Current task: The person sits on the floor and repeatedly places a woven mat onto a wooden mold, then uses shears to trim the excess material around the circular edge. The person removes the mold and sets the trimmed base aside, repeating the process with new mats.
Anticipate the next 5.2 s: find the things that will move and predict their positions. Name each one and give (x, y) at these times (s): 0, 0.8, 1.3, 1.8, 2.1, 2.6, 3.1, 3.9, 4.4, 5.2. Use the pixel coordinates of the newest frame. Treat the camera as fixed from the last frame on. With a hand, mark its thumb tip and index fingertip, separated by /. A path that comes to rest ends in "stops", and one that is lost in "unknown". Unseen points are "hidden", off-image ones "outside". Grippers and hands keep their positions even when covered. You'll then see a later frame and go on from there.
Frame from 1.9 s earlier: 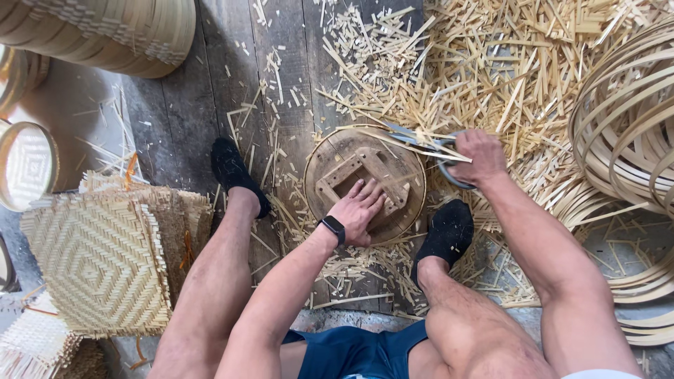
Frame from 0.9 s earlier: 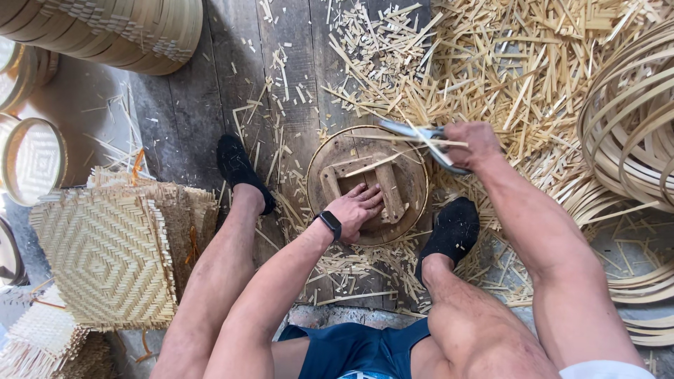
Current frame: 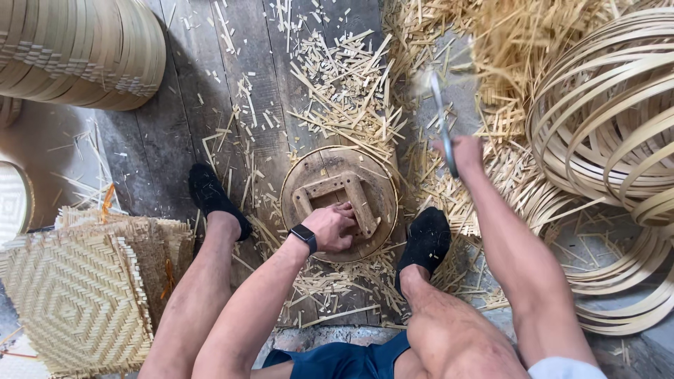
large metal shears: (443, 126) (458, 131) (458, 153) stops
round wooden mold: (339, 203) (339, 203) (339, 203) (345, 205) (342, 200) (343, 190) (324, 188) (439, 176) (368, 180) (355, 168)
round woven bamboo tray: (339, 203) (339, 203) (346, 211) (347, 202) (345, 199) (343, 190) (308, 195) (254, 65) outside outside
left hand: (347, 239)/(352, 224) (349, 165)/(345, 166) (376, 157)/(367, 152) (304, 168)/(302, 168) (295, 172)/(294, 173) (337, 240)/(331, 238) (323, 229)/(304, 218) (265, 144)/(265, 142) (189, 275)/(120, 262) (167, 271)/(144, 283)
right hand: (436, 144)/(442, 152) (458, 159)/(479, 153) (400, 202)/(406, 200) (401, 210)/(407, 203) (403, 190)/(408, 181) (410, 195)/(413, 196) (344, 200)/(354, 170) (485, 201)/(472, 186) (426, 163)/(396, 146) (423, 197)/(409, 207)

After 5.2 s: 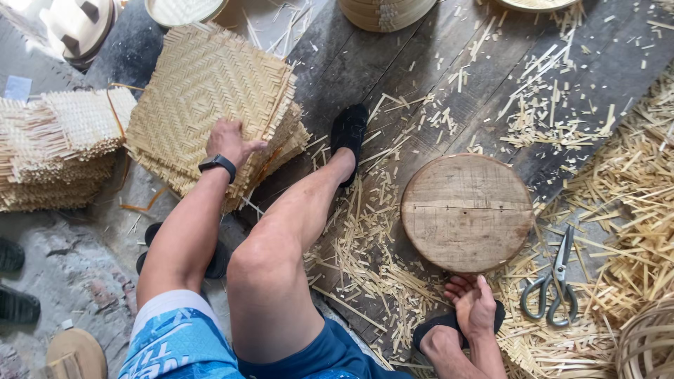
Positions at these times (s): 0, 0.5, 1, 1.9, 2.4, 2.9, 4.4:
square woven bamboo mat: (209, 103) (192, 99) (194, 92) (468, 225) (470, 216) (474, 215) (458, 228)
left hand: (264, 142)/(237, 132) (201, 115)/(204, 119) (195, 99)/(192, 104) (407, 193)/(388, 168) (403, 191)/(395, 187) (420, 201)/(411, 202) outside
right hand: (482, 277)/(462, 273) (487, 280)/(466, 276) (495, 286)/(476, 281) (497, 259)/(505, 260) (436, 247)/(459, 223) (435, 248)/(456, 228) outside

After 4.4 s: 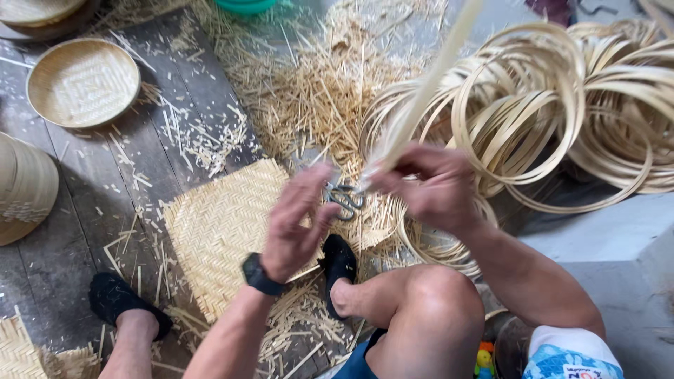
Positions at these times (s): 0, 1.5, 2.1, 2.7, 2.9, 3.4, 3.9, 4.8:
thin bamboo hoop: (427, 89) (242, 227) (229, 233) (226, 215) (221, 215) (238, 216) (240, 221) (254, 240)
left hand: (328, 215)/(321, 185) (123, 246)/(142, 251) (126, 249)/(137, 266) (132, 258)/(149, 271) (141, 260)/(152, 262) (194, 251)/(183, 245) (194, 258)/(187, 259) (204, 263)/(200, 265)
right hand: (382, 179)/(381, 171) (306, 146)/(291, 164) (290, 162)/(303, 191) (301, 156)/(305, 184) (283, 181)/(284, 179) (285, 192)/(283, 185) (284, 194)/(284, 190) (297, 207)/(301, 203)

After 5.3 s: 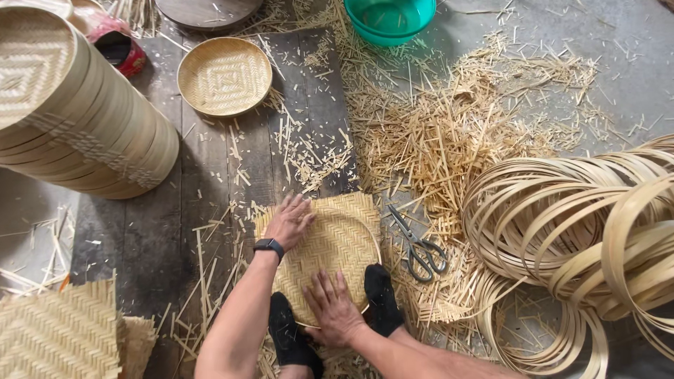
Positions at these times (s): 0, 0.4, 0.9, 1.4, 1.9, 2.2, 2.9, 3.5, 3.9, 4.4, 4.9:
square woven bamboo mat: (321, 258) (325, 258) (323, 261) (322, 263) (325, 266) (321, 275) (312, 268) (313, 276) (314, 256) (324, 275) (325, 275)
thin bamboo hoop: (329, 270) (327, 261) (323, 262) (322, 265) (325, 267) (321, 277) (313, 270) (313, 278) (314, 258) (324, 277) (324, 279)
left hand: (313, 213)/(307, 199) (312, 205)/(313, 202) (312, 199)/(306, 212) (311, 201)/(307, 211) (292, 216)/(285, 223) (283, 225)/(278, 239) (253, 253)/(251, 258) (245, 283)/(250, 292) (229, 272)/(247, 269) (273, 274)/(258, 277) (307, 291)/(284, 265)
right hand: (302, 329)/(303, 283) (319, 245)/(314, 226) (324, 198)/(323, 199) (345, 204)/(349, 223) (350, 209)/(352, 223) (346, 216)/(349, 227) (369, 219)/(377, 220) (369, 264)/(374, 266) (385, 233)/(364, 241) (367, 252)/(374, 242) (333, 277)/(330, 246)

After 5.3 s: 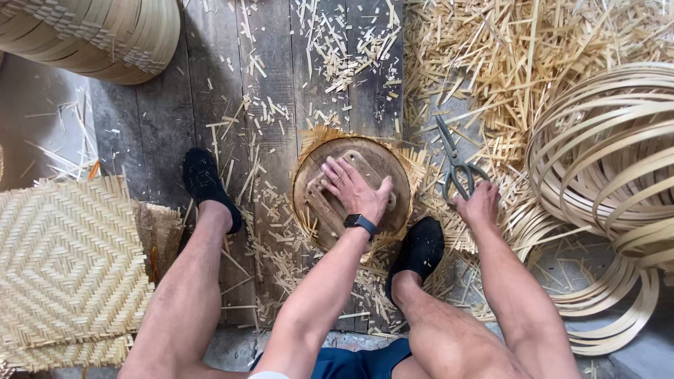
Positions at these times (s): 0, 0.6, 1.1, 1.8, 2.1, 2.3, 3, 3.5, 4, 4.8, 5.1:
large metal shears: (454, 159) (426, 189) (411, 160) (424, 165) (423, 163) (414, 159) (405, 155) (414, 160) (412, 166) (409, 156) (397, 158)
round wooden mold: (352, 192) (348, 178) (347, 177) (349, 180) (342, 180) (344, 182) (343, 185) (339, 185) (341, 188) (341, 189) (346, 192)
square woven bamboo mat: (354, 189) (350, 177) (349, 177) (349, 182) (342, 182) (344, 182) (343, 185) (337, 185) (338, 187) (340, 186) (344, 190)
thin bamboo hoop: (352, 192) (348, 178) (347, 177) (349, 180) (342, 180) (344, 182) (343, 185) (339, 185) (341, 188) (341, 189) (346, 192)
left hand: (386, 178)/(334, 158) (381, 203)/(377, 160) (375, 208)/(377, 163) (354, 219)/(385, 185) (344, 223)/(375, 189) (384, 207)/(355, 169) (364, 231)/(362, 181) (352, 233)/(361, 193) (376, 211)/(348, 166) (367, 226)/(360, 173) (367, 233)/(368, 180)
right hand: (457, 199)/(478, 185) (419, 204)/(440, 201) (421, 174)/(440, 169) (434, 172)/(448, 168) (431, 168)/(448, 172) (423, 172)/(441, 161) (430, 163)/(434, 166) (429, 164)/(441, 166) (435, 173)/(441, 175) (417, 172)/(436, 159) (416, 175)/(429, 163)

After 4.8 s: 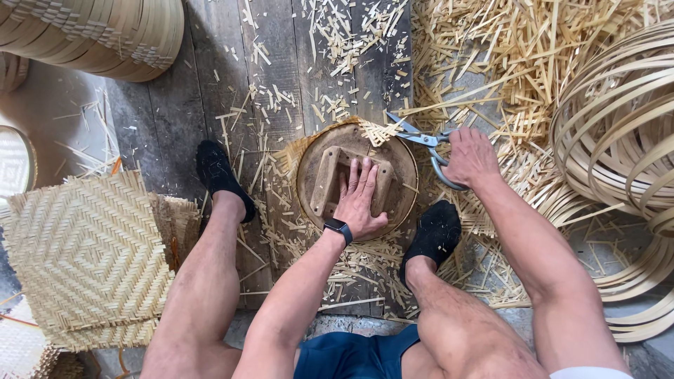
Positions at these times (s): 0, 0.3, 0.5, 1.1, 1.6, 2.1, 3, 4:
large metal shears: (430, 141) (418, 144) (430, 150) (428, 153) (432, 158) (420, 149) (413, 137) (410, 144)
left hand: (384, 217)/(374, 163) (384, 224)/(382, 170) (372, 228)/(386, 178) (393, 193)/(354, 170) (405, 198)/(360, 170) (402, 211)/(368, 170) (383, 231)/(376, 178) (346, 238)/(375, 200)
right hand: (438, 159)/(458, 143) (436, 162)/(450, 148) (450, 155)/(461, 157) (445, 166)/(459, 157) (451, 166)/(460, 166) (433, 162)/(451, 148) (433, 150)/(447, 145) (432, 147)/(438, 141)

